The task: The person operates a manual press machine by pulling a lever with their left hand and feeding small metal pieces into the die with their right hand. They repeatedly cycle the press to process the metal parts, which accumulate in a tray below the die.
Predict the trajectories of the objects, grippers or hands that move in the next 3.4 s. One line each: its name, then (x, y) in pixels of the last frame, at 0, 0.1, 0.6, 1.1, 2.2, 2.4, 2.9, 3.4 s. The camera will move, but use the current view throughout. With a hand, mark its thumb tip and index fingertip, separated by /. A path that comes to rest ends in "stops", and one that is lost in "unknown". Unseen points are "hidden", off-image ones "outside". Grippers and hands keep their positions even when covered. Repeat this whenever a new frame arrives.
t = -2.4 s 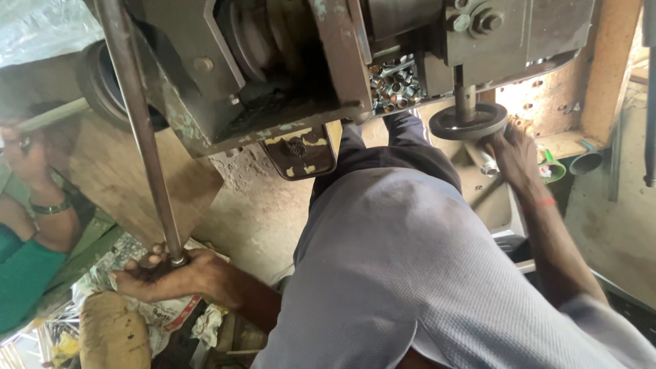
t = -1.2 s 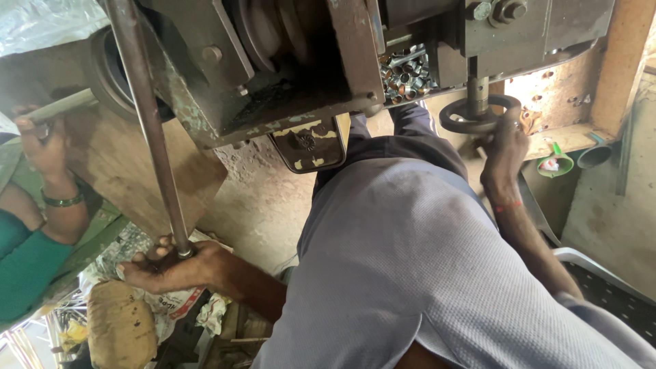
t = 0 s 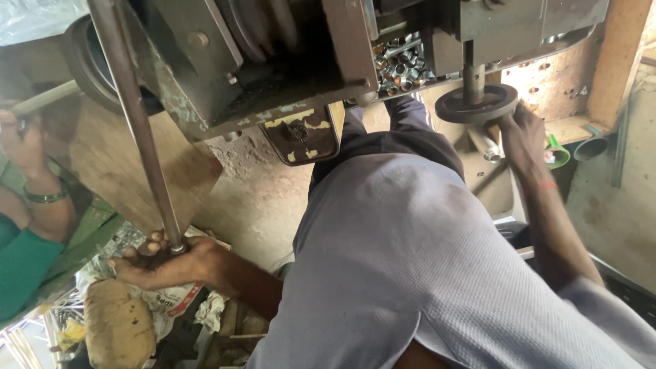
long steel lever with knob: (138, 123) (139, 122) (140, 119) (142, 117) (153, 118) (148, 124) (139, 128) (171, 140)
dark metal handwheel: (476, 104) (476, 102) (475, 103) (476, 103) (476, 111) (475, 106) (461, 106) (442, 106)
left hand: (109, 267)/(128, 257) (111, 265)/(128, 254) (108, 268)/(127, 254) (109, 266)/(128, 253) (105, 251)/(128, 239) (106, 262)/(127, 253) (116, 272)/(134, 257) (198, 227)/(204, 217)
right hand: (503, 109)/(496, 111) (474, 132)/(460, 140) (440, 124)/(441, 122) (458, 128)/(452, 130) (433, 124)/(437, 131) (476, 112)/(476, 116) (475, 128)/(464, 126) (463, 121)/(478, 115)

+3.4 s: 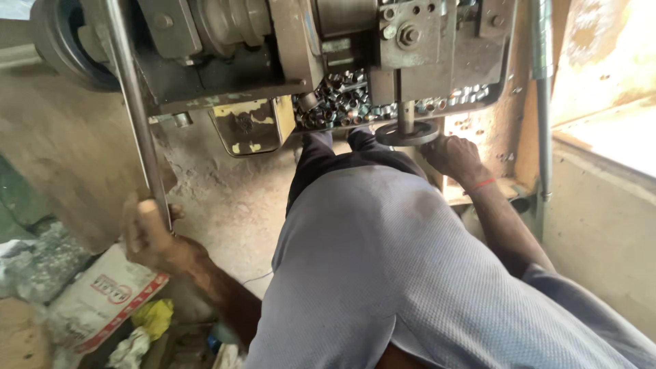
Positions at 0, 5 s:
long steel lever with knob: (136, 108) (181, 131)
left hand: (145, 203)/(155, 196) (201, 183)/(195, 170)

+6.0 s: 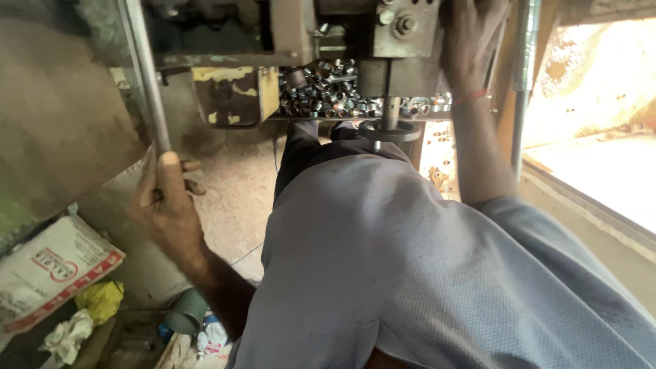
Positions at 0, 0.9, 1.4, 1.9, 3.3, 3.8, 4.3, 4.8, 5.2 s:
long steel lever with knob: (149, 82) (125, 58) (149, 91) (388, 50) (178, 90) stops
left hand: (168, 156)/(166, 143) (151, 151)/(160, 142) (162, 147)/(173, 144) (357, 90)/(356, 75) (332, 83)/(347, 83) (334, 55)/(353, 52) (330, 55)/(347, 57) (336, 68)/(344, 59) (327, 55)/(344, 53)

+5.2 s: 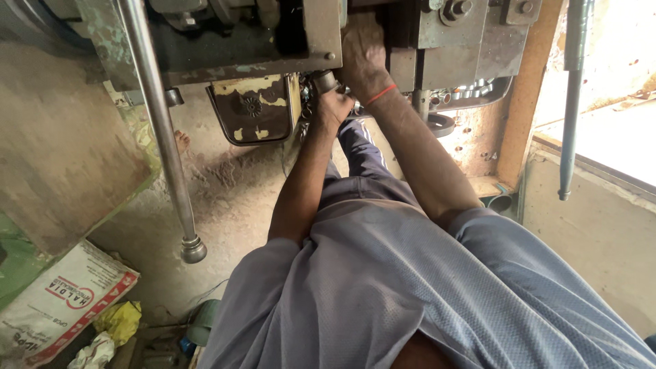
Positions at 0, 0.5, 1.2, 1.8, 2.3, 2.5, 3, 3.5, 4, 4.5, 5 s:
long steel lever with knob: (160, 121) (160, 121) (160, 121) (160, 121) (160, 121) (160, 121) (160, 121) (160, 121) (160, 121) (74, 93) (55, 68)
dark metal handwheel: (433, 123) (433, 123) (433, 123) (433, 123) (433, 123) (433, 123) (433, 123) (433, 123) (420, 129) (402, 135) (392, 132)
left hand: (319, 58)/(338, 53) (319, 58)/(347, 48) (322, 59)/(344, 60) (324, 58)/(340, 54) (306, 77)/(320, 66) (292, 80)/(306, 67) (274, 88)/(284, 67) (279, 199)/(279, 192) (124, 269)/(129, 222) (3, 275)/outside outside/(11, 211)
right hand: (339, 51)/(346, 24) (349, 66)/(352, 30) (343, 44)/(345, 25) (356, 78)/(352, 42) (324, 115)/(320, 112) (323, 127)/(316, 123) (346, 156)/(341, 151) (435, 194)/(436, 183) (387, 144)/(386, 129) (370, 126)/(377, 126) (369, 124)/(377, 125)

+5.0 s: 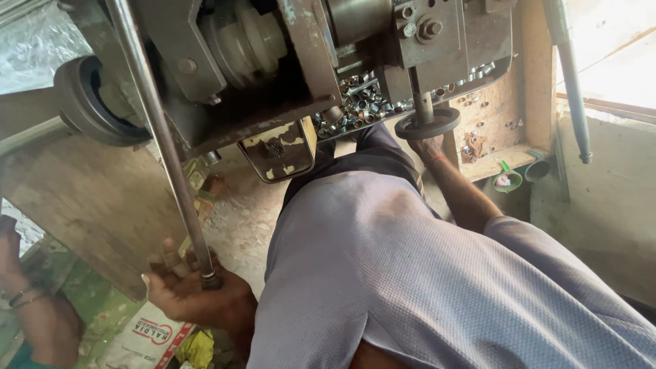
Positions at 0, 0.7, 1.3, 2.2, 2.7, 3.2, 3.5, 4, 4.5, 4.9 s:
long steel lever with knob: (167, 146) (187, 146) (169, 137) (171, 129) (180, 140) (133, 126) (135, 124) (121, 123) (119, 125) (126, 126)
left hand: (139, 281)/(154, 255) (159, 276)/(149, 264) (140, 299)/(123, 288) (166, 254)/(143, 259) (177, 260)/(171, 252) (96, 288)/(103, 275) (91, 281)/(99, 268) (80, 279)/(89, 269) stops
right hand: (402, 120)/(410, 119) (402, 125)/(407, 125) (403, 135)/(401, 126) (398, 132)/(403, 130) (392, 147)/(400, 134) (391, 128)/(401, 134) (385, 138)/(390, 152) (400, 143)/(403, 146) (396, 147)/(403, 144) (466, 112)/(437, 128)

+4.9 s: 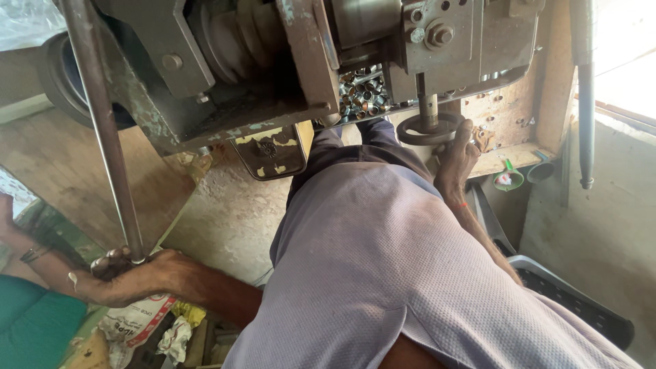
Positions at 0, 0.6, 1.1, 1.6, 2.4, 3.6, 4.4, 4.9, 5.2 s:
long steel lever with knob: (107, 131) (108, 130) (108, 133) (119, 136) (110, 127) (111, 131) (113, 134) (109, 127) (105, 126)
left hand: (73, 280)/(78, 268) (80, 283)/(84, 269) (79, 287)/(80, 266) (93, 287)/(103, 267) (71, 286)/(82, 268) (71, 285)/(87, 270) (86, 290)/(82, 273) (67, 285)/(85, 270) (67, 287)/(82, 270)
right hand: (473, 122)/(440, 132) (493, 120)/(459, 145) (409, 129)/(408, 127) (431, 133)/(430, 128) (431, 148)/(423, 149) (458, 128)/(437, 151) (429, 130)/(424, 122) (436, 132)/(436, 126) (439, 132)/(423, 145)

